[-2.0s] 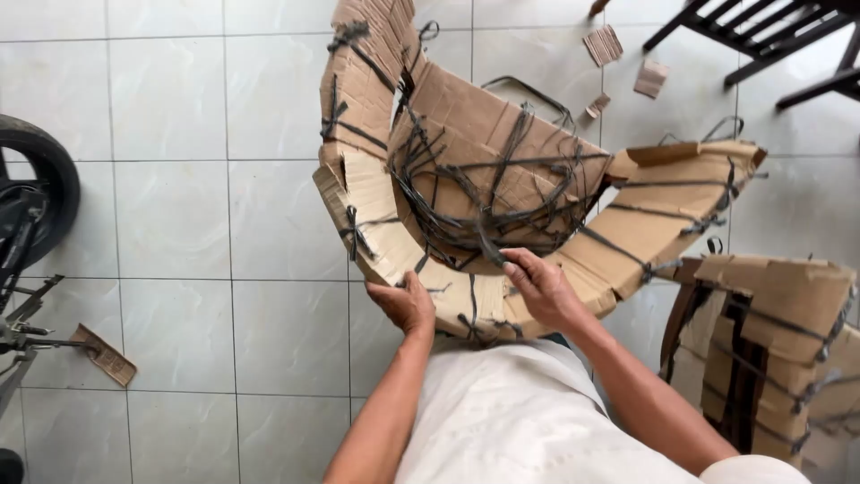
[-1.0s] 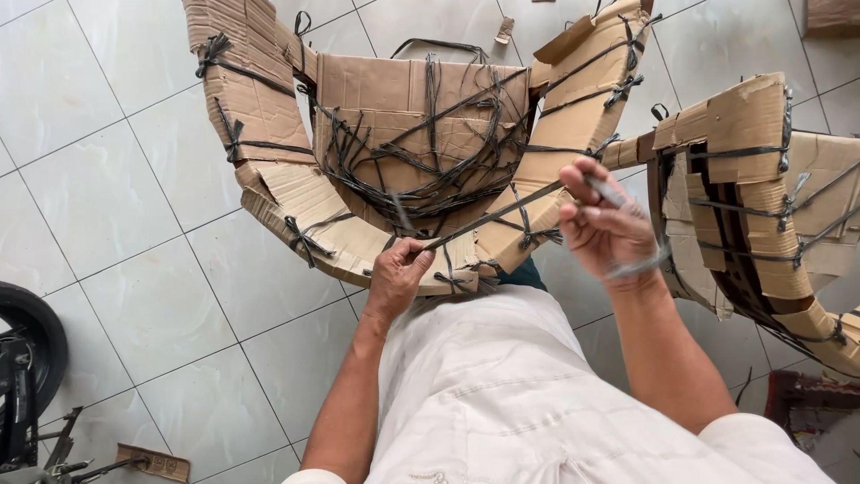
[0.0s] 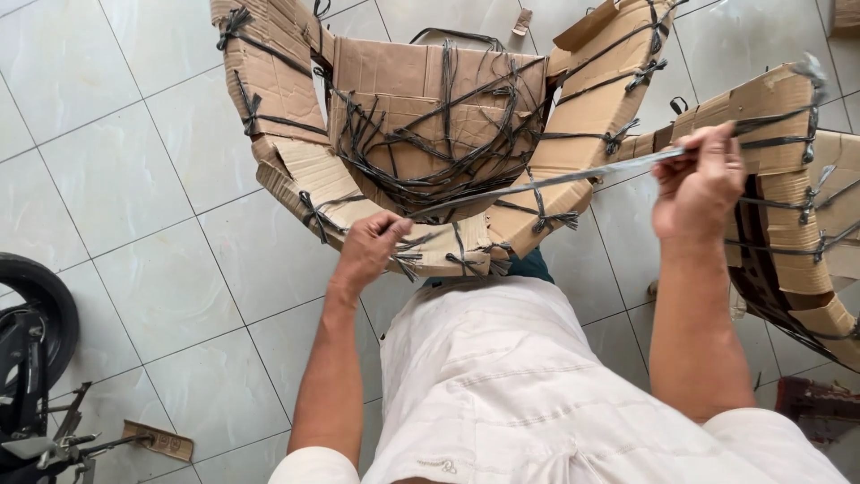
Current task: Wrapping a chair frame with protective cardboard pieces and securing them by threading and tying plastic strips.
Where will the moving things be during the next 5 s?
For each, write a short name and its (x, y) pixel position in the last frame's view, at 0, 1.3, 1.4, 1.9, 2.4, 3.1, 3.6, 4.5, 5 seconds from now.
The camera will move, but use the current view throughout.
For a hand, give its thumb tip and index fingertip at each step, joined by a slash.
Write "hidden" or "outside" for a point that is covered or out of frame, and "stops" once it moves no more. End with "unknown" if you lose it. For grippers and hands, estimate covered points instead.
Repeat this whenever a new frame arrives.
black plastic strip: (571, 177) (580, 232) (586, 233) (597, 225) (610, 246) (506, 189) (507, 170) (569, 204) (601, 182)
left hand: (409, 224)/(411, 234) (381, 231)/(367, 247) (387, 228)/(370, 245) (548, 251)/(544, 260) (512, 204)/(506, 209) (511, 170)/(504, 176) (505, 152)/(511, 156) (592, 162)/(591, 169) (601, 188)/(605, 190)
right hand: (726, 124)/(691, 141) (858, 199)/(840, 220) (859, 205)/(847, 213) (544, 261)/(537, 236) (636, 273)/(628, 275) (559, 221)/(556, 227) (544, 213)/(545, 223) (582, 193)/(574, 208) (600, 191)/(597, 204)

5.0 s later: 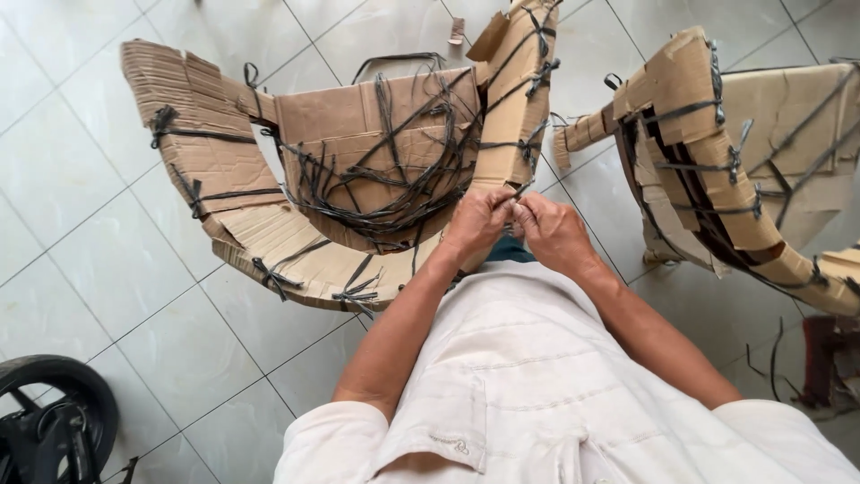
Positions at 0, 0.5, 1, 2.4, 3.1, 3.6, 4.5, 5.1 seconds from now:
black plastic strip: (516, 196) (510, 193) (526, 198) (507, 200) (504, 209) (504, 211) (506, 205) (537, 213)
left hand: (518, 201)/(524, 201) (517, 197)/(517, 214) (517, 195)/(511, 214) (509, 185)/(505, 201) (503, 179)/(504, 168) (501, 223)/(497, 205) (498, 204)/(491, 217) (516, 198)/(514, 208)
right hand: (515, 206)/(518, 216) (524, 184)/(512, 177) (547, 182)/(553, 195) (510, 207)/(519, 187) (505, 212)/(498, 211) (512, 206)/(502, 210) (519, 199)/(521, 207) (583, 223)/(579, 235)

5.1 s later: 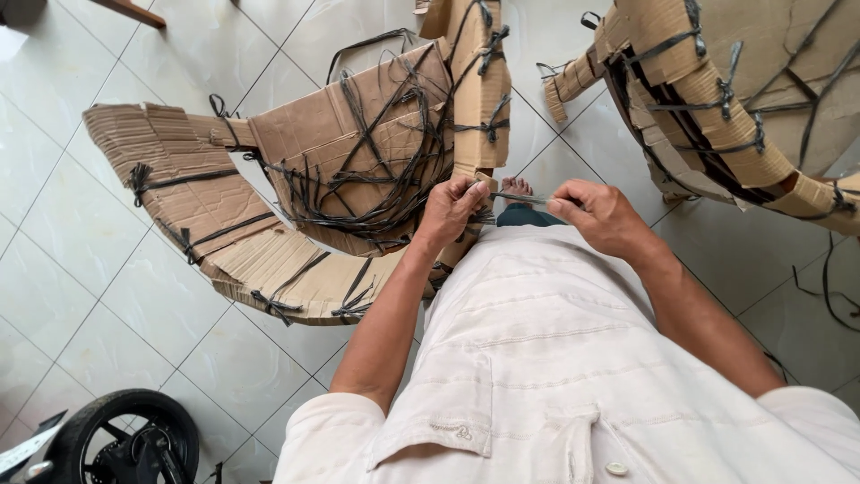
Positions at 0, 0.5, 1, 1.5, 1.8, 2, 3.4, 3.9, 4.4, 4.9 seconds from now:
black plastic strip: (508, 196) (465, 176) (462, 176) (472, 170) (472, 174) (469, 174) (475, 183) (478, 191) (477, 190) (465, 189)
left hand: (486, 183)/(487, 192) (486, 185)/(488, 188) (478, 178)/(479, 177) (476, 188)/(459, 164) (478, 193)/(462, 164) (476, 193)/(462, 164) (475, 196)/(472, 199) (446, 221)/(440, 215) (375, 271)/(370, 275) (377, 275)/(373, 282)
right hand: (553, 201)/(552, 214) (485, 160)/(472, 156) (485, 178)/(490, 181) (481, 179)/(485, 182) (482, 179)/(484, 178) (482, 182)/(478, 179) (485, 186)/(485, 188) (514, 198)/(515, 197) (503, 202)/(501, 195) (406, 241)/(412, 235)

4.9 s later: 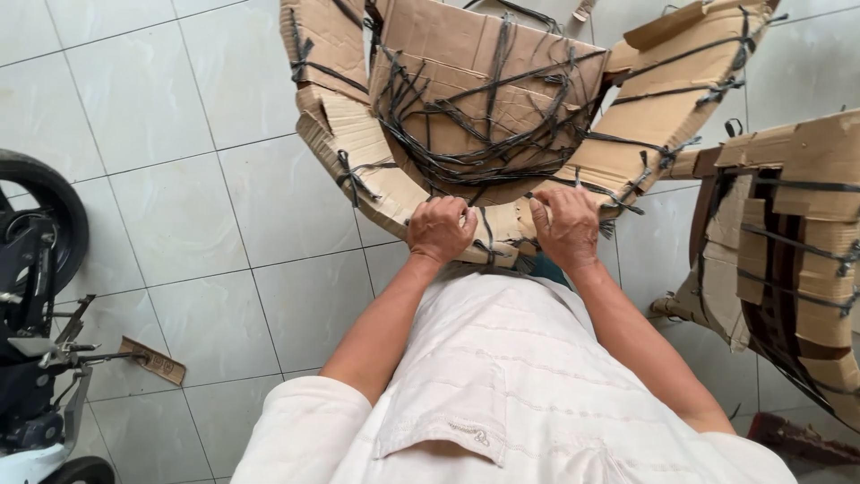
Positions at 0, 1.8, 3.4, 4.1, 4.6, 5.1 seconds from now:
black plastic strip: hidden hidden hidden (473, 162) (455, 159) (446, 131)
left hand: (471, 213)/(462, 217) outside (424, 199)/(388, 153) (363, 176)/(312, 158) (364, 174)/(316, 159) (371, 172)/(317, 155)
right hand: (533, 200)/(540, 198) (534, 206)/(532, 207) (537, 204)/(536, 204) (478, 161)/(476, 162) (457, 164)/(464, 161) (472, 129)/(466, 130)

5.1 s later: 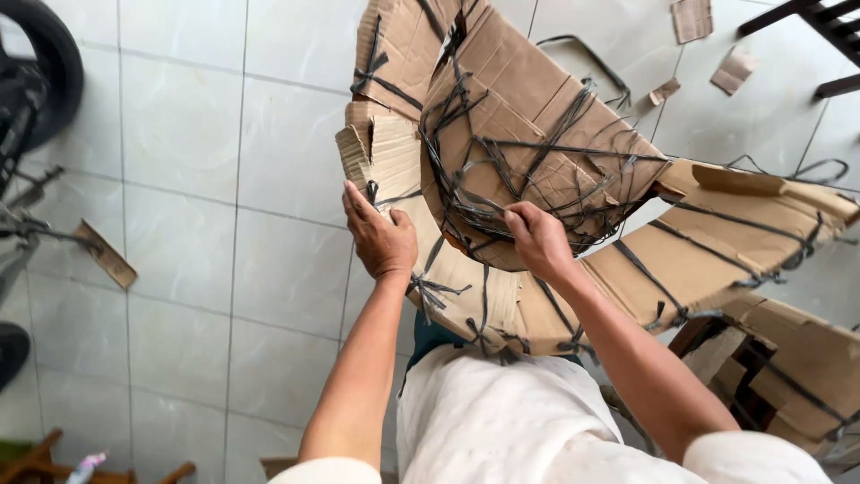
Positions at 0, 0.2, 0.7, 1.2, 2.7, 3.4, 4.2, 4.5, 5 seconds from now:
black plastic strip: (484, 204) (535, 229) (506, 336) (526, 326) (608, 418) (581, 274) (589, 248) (639, 320) (687, 334)
left hand: (393, 215)/(345, 184) (402, 216)/(351, 184) (502, 302)/(528, 335) (395, 201)/(414, 221) (627, 386)/(634, 372) (597, 263)/(584, 262) (594, 242)/(590, 253) (598, 219)/(600, 232) (687, 323)/(679, 325)
right hand: (510, 215)/(503, 212) (560, 250)/(544, 247) (517, 353)/(505, 356) (635, 410)/(615, 419) (617, 445)/(596, 432) (622, 308)/(613, 305) (605, 306)/(596, 311) (628, 323)/(618, 330) (692, 367)/(684, 376)

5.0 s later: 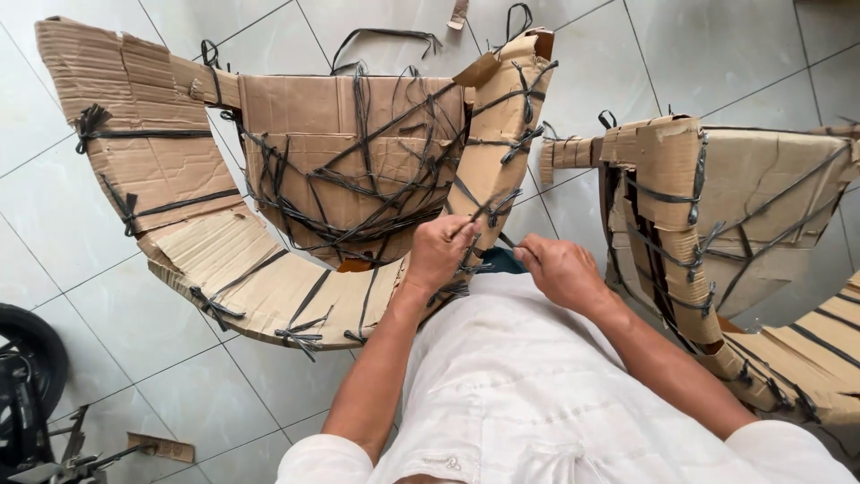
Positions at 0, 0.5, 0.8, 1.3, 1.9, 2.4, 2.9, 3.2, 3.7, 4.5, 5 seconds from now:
black plastic strip: (494, 229) (489, 231) (490, 228) (491, 229) (472, 227) (469, 222) (473, 227) (481, 238) (494, 235) (505, 231) (479, 213)
left hand: (479, 223)/(479, 227) (498, 233)/(489, 249) (493, 225)/(483, 244) (487, 211)/(475, 235) (472, 205)/(477, 229) (463, 212)/(468, 237) (463, 202)/(463, 199) (492, 242)/(479, 242) (460, 233)/(451, 246) (494, 228)/(492, 227) (490, 224)/(493, 227)
right hand: (518, 251)/(527, 260) (492, 233)/(492, 228) (504, 225)/(498, 213) (501, 236)/(499, 229) (482, 234)/(473, 220) (475, 236)/(481, 236) (475, 242)/(481, 243) (487, 235)/(490, 239) (543, 236)/(542, 245) (521, 225)/(523, 233) (494, 219)/(482, 214)

